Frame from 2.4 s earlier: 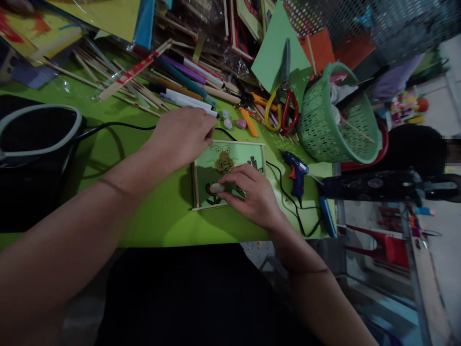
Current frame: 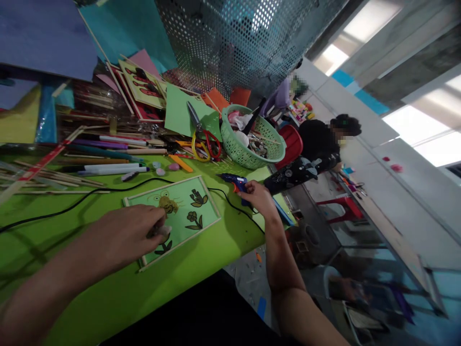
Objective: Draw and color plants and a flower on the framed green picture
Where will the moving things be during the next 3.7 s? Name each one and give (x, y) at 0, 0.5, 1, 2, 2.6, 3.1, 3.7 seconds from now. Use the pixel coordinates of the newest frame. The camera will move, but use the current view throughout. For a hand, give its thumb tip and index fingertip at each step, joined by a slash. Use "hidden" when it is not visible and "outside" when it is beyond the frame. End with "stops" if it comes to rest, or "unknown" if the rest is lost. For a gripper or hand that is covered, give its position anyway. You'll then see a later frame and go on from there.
small pale pebble: (164, 231) (159, 184) (142, 169) (153, 175) (155, 176) stops
blue hot glue gun: (239, 184) (247, 167) (242, 152) (211, 182) stops
left hand: (165, 230)/(153, 235) (167, 191)/(160, 188) (141, 173)/(146, 169) (156, 179)/(161, 174) (157, 179)/(163, 176) stops
right hand: (238, 193)/(245, 189) (247, 187)/(249, 176) (236, 175)/(219, 166) (206, 194)/(204, 184) (204, 193)/(203, 186) stops

